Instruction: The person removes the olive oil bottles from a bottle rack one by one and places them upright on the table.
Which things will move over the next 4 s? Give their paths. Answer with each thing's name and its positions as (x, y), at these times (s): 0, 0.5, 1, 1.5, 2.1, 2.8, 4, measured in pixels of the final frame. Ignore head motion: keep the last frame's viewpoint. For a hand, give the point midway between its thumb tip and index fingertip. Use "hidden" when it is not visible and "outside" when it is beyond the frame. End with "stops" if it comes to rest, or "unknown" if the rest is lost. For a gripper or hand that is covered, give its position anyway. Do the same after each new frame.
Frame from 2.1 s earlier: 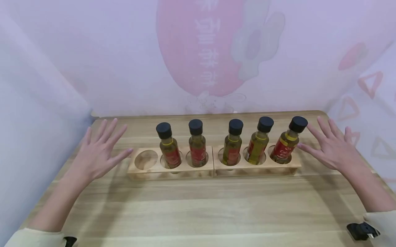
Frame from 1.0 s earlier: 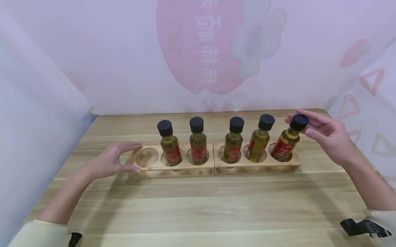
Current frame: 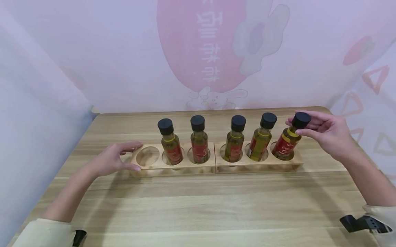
olive oil bottle with red label and black cap: (290, 138) (291, 137) (292, 136) (293, 132) (293, 126) (293, 114) (289, 114)
right hand: (285, 123) (286, 123) (289, 120) (292, 115) (293, 107) (293, 92) (287, 95)

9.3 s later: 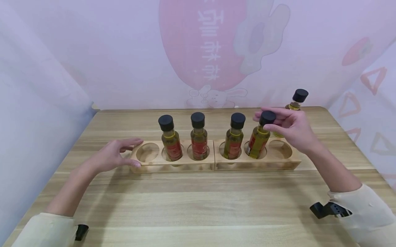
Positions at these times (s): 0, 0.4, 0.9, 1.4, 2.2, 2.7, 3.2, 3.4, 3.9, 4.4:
olive oil bottle with red label and black cap: (260, 136) (260, 136) (260, 136) (260, 136) (260, 135) (261, 135) (262, 133) (262, 133) (263, 131) (264, 126)
right hand: (253, 119) (252, 121) (252, 122) (252, 122) (252, 122) (253, 121) (255, 118) (256, 117) (258, 113) (259, 107)

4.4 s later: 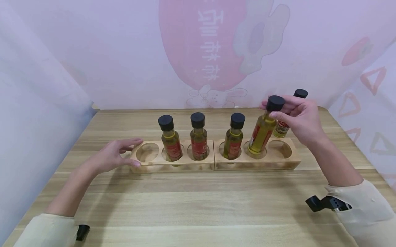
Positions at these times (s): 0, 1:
olive oil bottle with red label and black cap: (264, 126) (263, 112)
right hand: (259, 107) (258, 95)

